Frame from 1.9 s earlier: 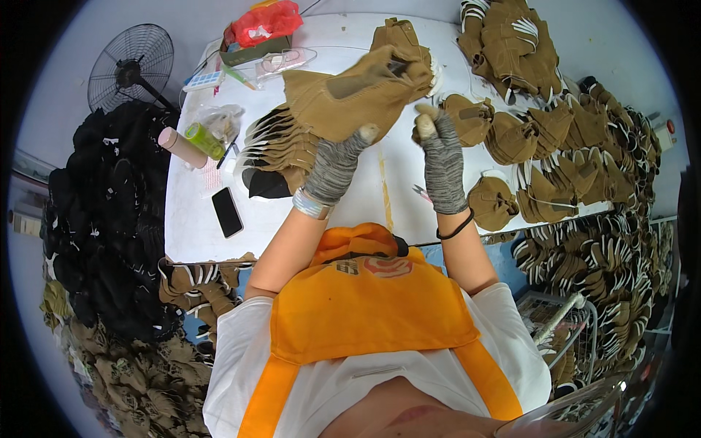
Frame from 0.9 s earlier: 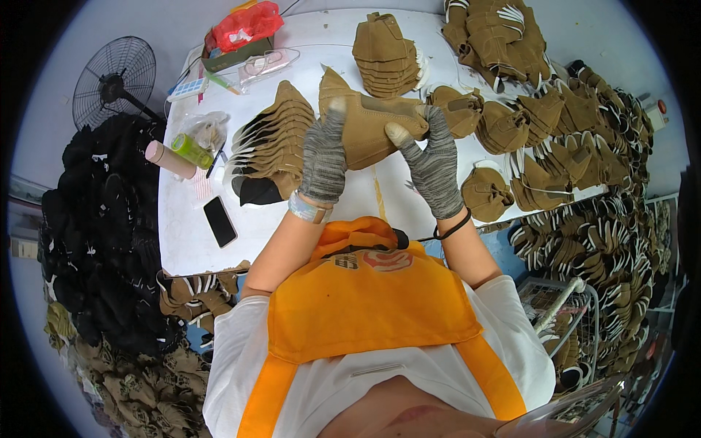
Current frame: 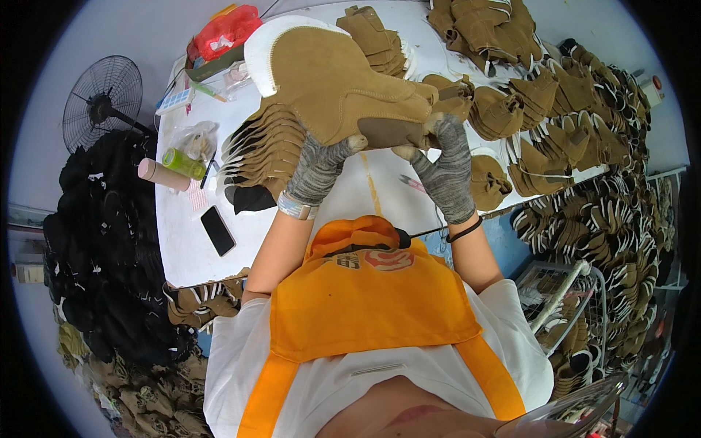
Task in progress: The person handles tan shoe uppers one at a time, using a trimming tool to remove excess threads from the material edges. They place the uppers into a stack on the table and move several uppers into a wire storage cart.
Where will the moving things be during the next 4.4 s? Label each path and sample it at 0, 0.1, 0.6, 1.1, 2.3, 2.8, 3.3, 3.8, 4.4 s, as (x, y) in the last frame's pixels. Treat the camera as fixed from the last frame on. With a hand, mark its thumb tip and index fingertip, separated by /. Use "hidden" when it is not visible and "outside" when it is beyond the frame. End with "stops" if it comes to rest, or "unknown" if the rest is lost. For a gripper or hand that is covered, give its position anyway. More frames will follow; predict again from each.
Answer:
tan shoe upper: (334, 90) (335, 88) (366, 93) (361, 91) (349, 113) (331, 104) (340, 108) (344, 126) (354, 137)
left hand: (362, 142)/(354, 113) (367, 143)/(358, 115) (385, 163)/(384, 143) (383, 161)/(378, 137) (333, 157)/(336, 119) (326, 152)/(325, 114) (307, 135)/(341, 115) (321, 135)/(323, 115) (352, 141)/(337, 114)
right hand: (402, 147)/(426, 132) (429, 144)/(449, 132) (397, 132)/(401, 118) (401, 131)/(404, 119) (435, 138)/(432, 130) (431, 152)/(436, 139) (426, 149)/(398, 165) (409, 150)/(391, 157) (412, 144)/(397, 133)

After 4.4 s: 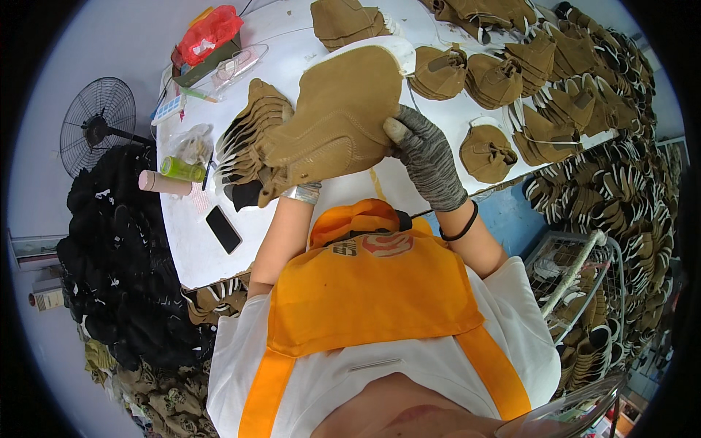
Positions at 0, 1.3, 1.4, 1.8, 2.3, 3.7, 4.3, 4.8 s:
tan shoe upper: (337, 120) (330, 118) (340, 120) (354, 143) (353, 134) (359, 142) stops
tan shoe upper: (340, 16) (340, 16) (340, 16) (340, 16) (340, 16) (340, 16) (340, 16) (298, 9)
left hand: (339, 124)/(320, 99) (340, 135)/(326, 111) (329, 132)/(330, 114) (327, 141)/(337, 137) (322, 135)/(330, 134) (320, 251)/(309, 227) (316, 257)/(305, 232) (311, 255)/(305, 242)
right hand: (392, 121)/(378, 111) (373, 141)/(365, 126) (394, 140)/(387, 127) (394, 267)/(402, 256) (397, 263)/(401, 255) (398, 220)/(391, 204) (409, 133)/(412, 131) (340, 7)/outside

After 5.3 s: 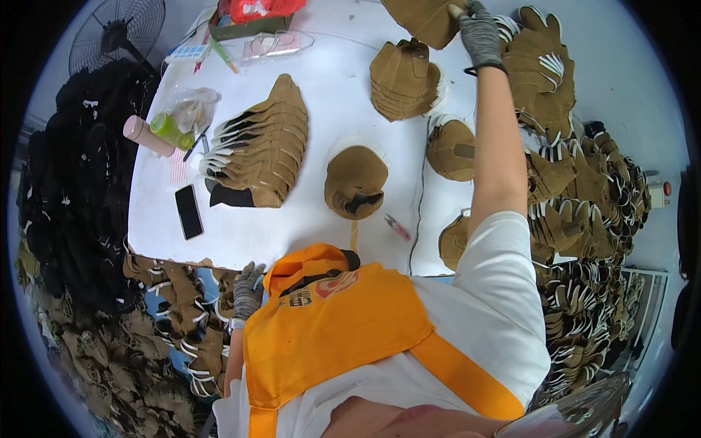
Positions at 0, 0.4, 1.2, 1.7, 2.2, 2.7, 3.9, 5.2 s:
tan shoe upper: (425, 18) (394, 89) (350, 169) (317, 169) (315, 168) (377, 182) (339, 149) (340, 176)
pink thread snips: (398, 227) (398, 227) (398, 227) (398, 227) (398, 227) hidden (422, 199) (372, 223)
left hand: (261, 278)/(259, 266) (265, 178)/(318, 155) (287, 185)/(350, 158) (264, 206)/(304, 159) (249, 201)/(297, 159) (335, 213)/(345, 229) (339, 213)/(344, 200) (348, 238)/(358, 222)
right hand: (450, 10)/(462, 5) (465, 84)/(469, 52) (413, 212)/(428, 179) (470, 233)/(420, 168) (438, 224)/(406, 220) (419, 199)/(401, 188) (422, 193)/(415, 201) (376, 234)/(376, 205)

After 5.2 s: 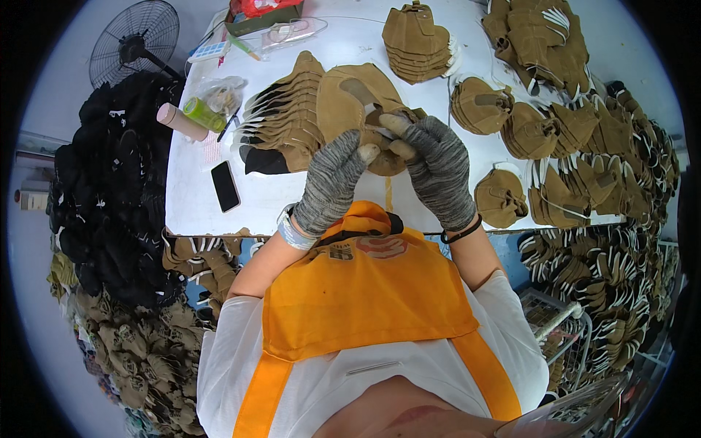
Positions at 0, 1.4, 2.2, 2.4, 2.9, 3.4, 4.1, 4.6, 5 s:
tan shoe upper: (359, 107) (380, 129) (331, 102) (353, 110) (372, 120) (375, 147) (374, 158) (370, 158) (365, 154)
pink thread snips: (392, 136) (430, 89) (414, 131) (432, 126) (449, 131) (433, 132) (424, 141) (412, 140) (412, 147)
left hand: (371, 151)/(380, 141) (323, 108)/(356, 105) (299, 107)/(313, 93) (294, 116)/(320, 105) (308, 126)/(333, 111) (366, 158)/(358, 119) (365, 146)/(365, 129) (355, 143)/(359, 131) (352, 141)/(358, 129)
right hand: (398, 147)/(392, 116) (414, 84)/(412, 76) (402, 135)/(393, 123) (417, 124)/(405, 114) (431, 123)/(423, 119) (402, 134)/(405, 123) (389, 142)/(402, 114) (382, 151)/(396, 111) (400, 153)/(405, 118)

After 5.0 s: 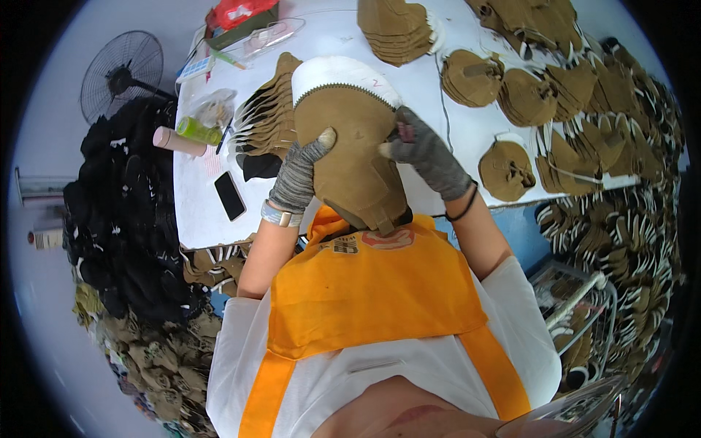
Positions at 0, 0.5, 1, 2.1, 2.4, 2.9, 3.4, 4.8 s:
tan shoe upper: (350, 145) (272, 165) (224, 193) (181, 237) (184, 236) (183, 237) (183, 238) (176, 215)
pink thread snips: (401, 130) (435, 150) hidden hidden hidden (225, 204) (225, 204) hidden
left hand: (331, 133)/(340, 120) (255, 159)/(264, 141) (233, 190)/(245, 173) (201, 237)/(210, 233) (205, 237)/(215, 233) (205, 236)/(213, 232) (204, 237)/(214, 233) (217, 159)/(218, 165)
right hand: (386, 138)/(389, 102) (435, 149)/(440, 147) (332, 157)/(323, 136) (209, 159)/(216, 153) stops

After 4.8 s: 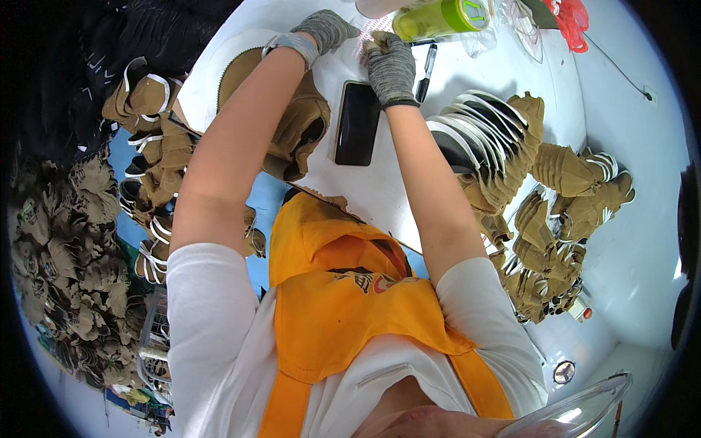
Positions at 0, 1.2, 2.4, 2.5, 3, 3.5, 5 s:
tan shoe upper: (287, 115) (287, 115) (287, 115) (287, 115) (287, 115) (287, 115) (526, 343)
left hand: (347, 33)/(331, 34) (348, 41)/(344, 33) (346, 35)/(350, 30) (346, 35)/(350, 30) (342, 28)/(351, 28) (236, 79)/(236, 57) (497, 341)/(515, 291)
right hand: (364, 42)/(371, 36) (367, 31)/(374, 38) (366, 31)/(373, 41) (367, 31)/(373, 40) (365, 32)/(372, 39) (370, 46)/(370, 47) (523, 343)/(531, 345)

